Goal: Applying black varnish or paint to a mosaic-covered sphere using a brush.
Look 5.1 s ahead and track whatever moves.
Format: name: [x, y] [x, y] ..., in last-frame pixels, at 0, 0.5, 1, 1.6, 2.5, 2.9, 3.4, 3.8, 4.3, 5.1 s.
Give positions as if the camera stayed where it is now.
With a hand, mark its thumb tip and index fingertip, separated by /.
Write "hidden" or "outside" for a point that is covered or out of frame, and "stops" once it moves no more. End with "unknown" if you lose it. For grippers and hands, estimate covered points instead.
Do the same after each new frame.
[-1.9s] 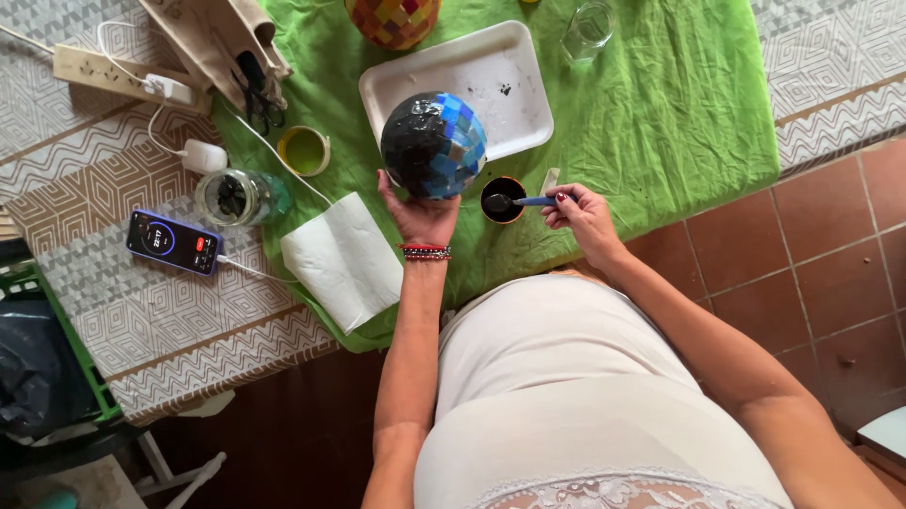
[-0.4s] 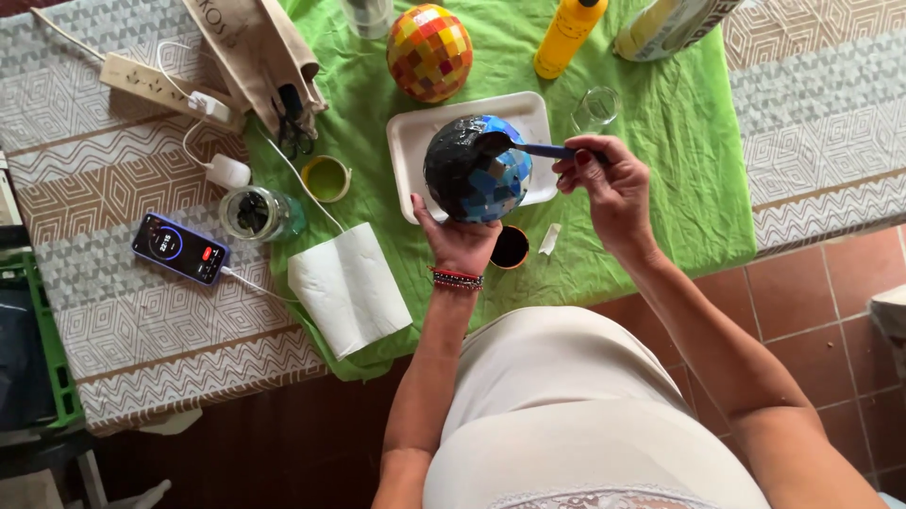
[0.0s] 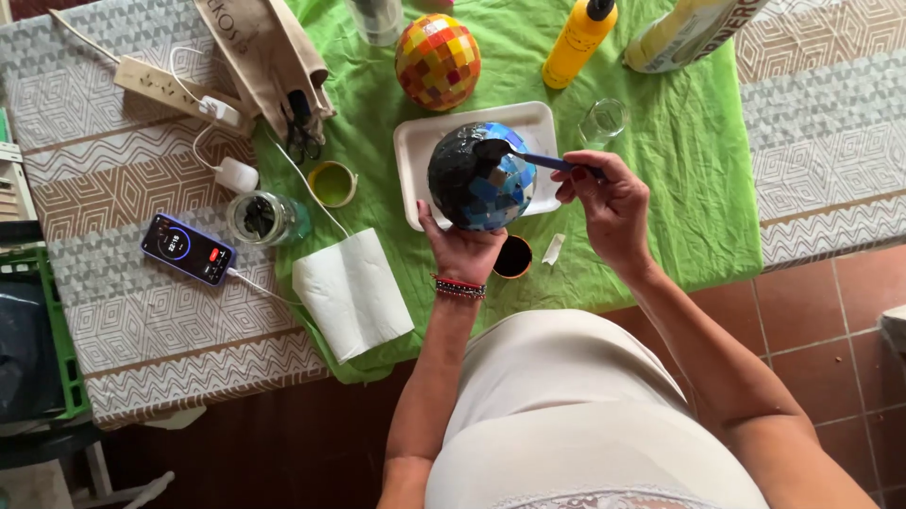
blue-handled spoon: [539, 160] [547, 166] [554, 168] [554, 169] [549, 177] [544, 177] [543, 176] [545, 176] [551, 204] [538, 192]
left hand: [421, 198]/[458, 204] [414, 186]/[463, 182] [415, 192]/[459, 176] [415, 194]/[458, 172] [412, 196]/[456, 174] stops
right hand: [574, 170]/[569, 157] [587, 180]/[577, 170] [598, 184]/[586, 177] [596, 185]/[578, 178] [589, 195]/[570, 188] [588, 196]/[569, 189] [581, 191]/[562, 186] [582, 190]/[564, 185] [593, 225]/[583, 219] [570, 204]/[558, 197]

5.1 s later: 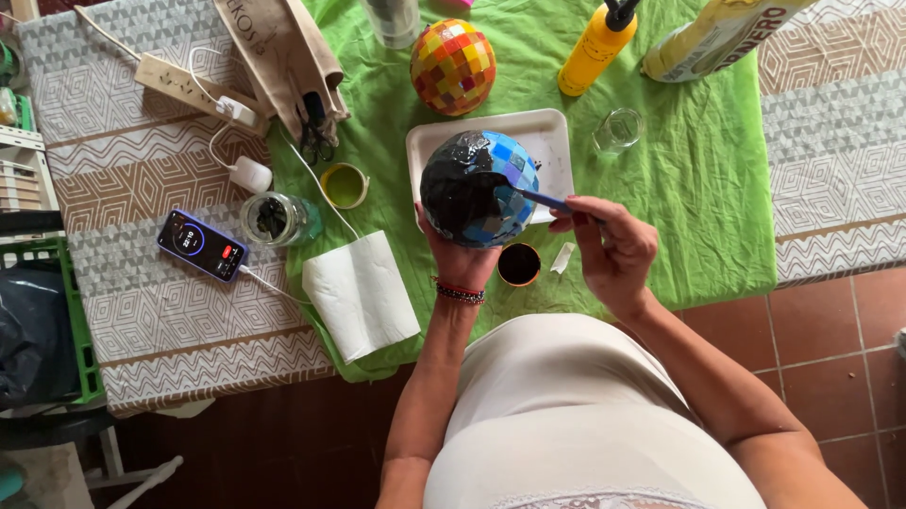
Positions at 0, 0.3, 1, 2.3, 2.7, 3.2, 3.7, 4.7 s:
blue-handled spoon: [539, 198] [541, 187] [534, 221] [551, 175] [558, 174] [542, 156] [556, 169] [557, 166]
left hand: [414, 198]/[458, 181] [417, 201]/[463, 182] [416, 210]/[455, 182] [418, 213]/[462, 179] [415, 214]/[464, 179] [410, 221]/[464, 183] [405, 218]/[457, 177] [411, 209]/[460, 182]
right hand: [571, 211]/[559, 203] [575, 196]/[565, 188] [562, 228]/[549, 224] [592, 188]/[581, 179] [602, 187]/[593, 177] [584, 166]/[576, 155] [599, 178]/[592, 166] [599, 181]/[591, 170]

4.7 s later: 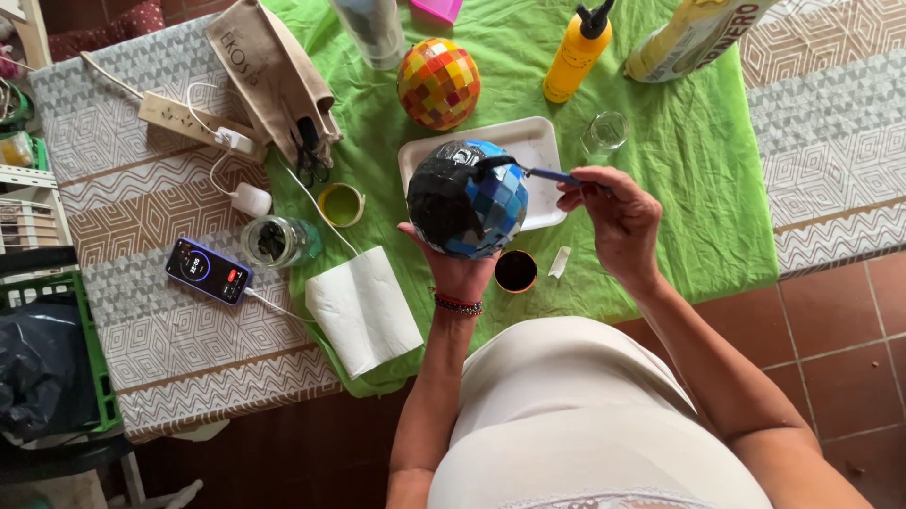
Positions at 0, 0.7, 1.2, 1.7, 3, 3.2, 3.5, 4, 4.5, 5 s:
blue-handled spoon: [541, 173] [532, 174] [532, 201] [524, 187] [534, 190] [531, 193] [527, 177] [533, 193] [530, 202] [543, 181]
right hand: [583, 185]/[574, 174] [571, 189]/[558, 181] [566, 212]/[554, 205] [561, 194]/[544, 186] [574, 198]/[557, 194] [573, 201]/[557, 196] [566, 187]/[550, 181] [573, 195]/[558, 192] [565, 204]/[553, 200] [584, 190]/[577, 181]

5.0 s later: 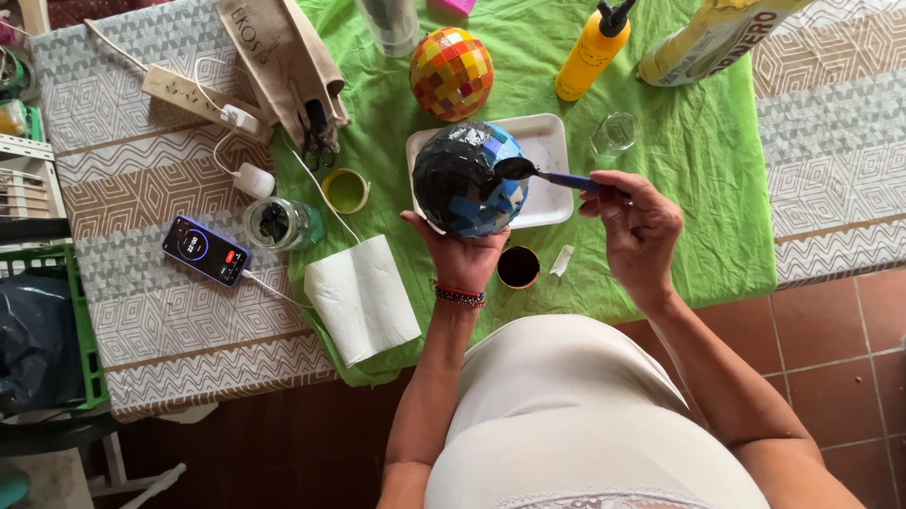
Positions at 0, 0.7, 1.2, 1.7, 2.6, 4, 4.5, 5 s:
blue-handled spoon: [559, 178] [562, 162] [534, 204] [562, 158] [554, 168] [533, 140] [545, 157] [563, 163]
right hand: [600, 189]/[593, 179] [601, 174]/[592, 164] [569, 210]/[560, 206] [599, 173]/[593, 162] [593, 184]/[583, 170] [568, 144]/[556, 136] [578, 158]/[569, 155] [603, 164]/[598, 161]

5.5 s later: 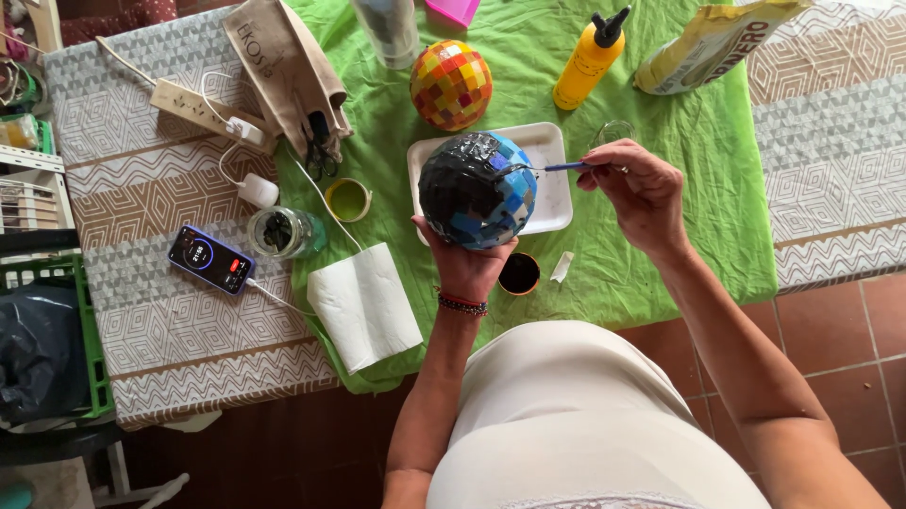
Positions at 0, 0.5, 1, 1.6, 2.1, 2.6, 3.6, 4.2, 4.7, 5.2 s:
blue-handled spoon: [555, 167] [555, 166] [548, 175] [552, 169] [561, 162] [549, 195] [558, 175] [555, 181] [552, 182] [539, 216]
left hand: [419, 212]/[465, 195] [416, 211]/[465, 196] [419, 211]/[465, 196] [418, 211]/[465, 198] [415, 211]/[462, 195] [414, 214]/[458, 194] [393, 234]/[432, 215] [383, 241]/[424, 220] [378, 246]/[421, 225] [396, 231]/[443, 206]
right hand: [592, 169]/[588, 161] [594, 165]/[588, 160] [582, 172]/[578, 171] [593, 166]/[586, 164] [597, 170]/[591, 163] [585, 203]/[582, 191] [596, 186]/[594, 172] [593, 192]/[589, 181] [586, 192]/[586, 183] [573, 224]/[569, 221]

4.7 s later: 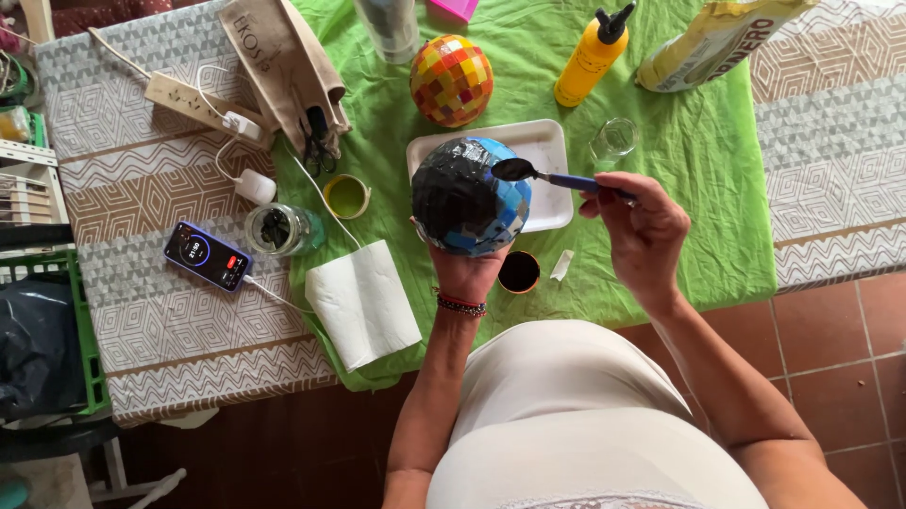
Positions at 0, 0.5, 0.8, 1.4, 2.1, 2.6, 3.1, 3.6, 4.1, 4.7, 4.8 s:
blue-handled spoon: [562, 180] [548, 214] [552, 196] [551, 191] [575, 179] [563, 185] [557, 195] [555, 187] [559, 186] [555, 185] [558, 193]
left hand: [382, 241]/[425, 220] [401, 225]/[448, 202] [410, 217]/[461, 193] [407, 219]/[458, 191] [412, 214]/[465, 183] [412, 212]/[462, 186] stops
right hand: [596, 190]/[597, 181] [583, 223]/[579, 220] [591, 204]/[583, 200] [586, 202]/[582, 193] [611, 199]/[613, 182] [595, 201]/[599, 187] [590, 202]/[591, 190] [587, 204]/[585, 190] [592, 204]/[592, 191] [589, 203]/[589, 187] [587, 207]/[585, 194]

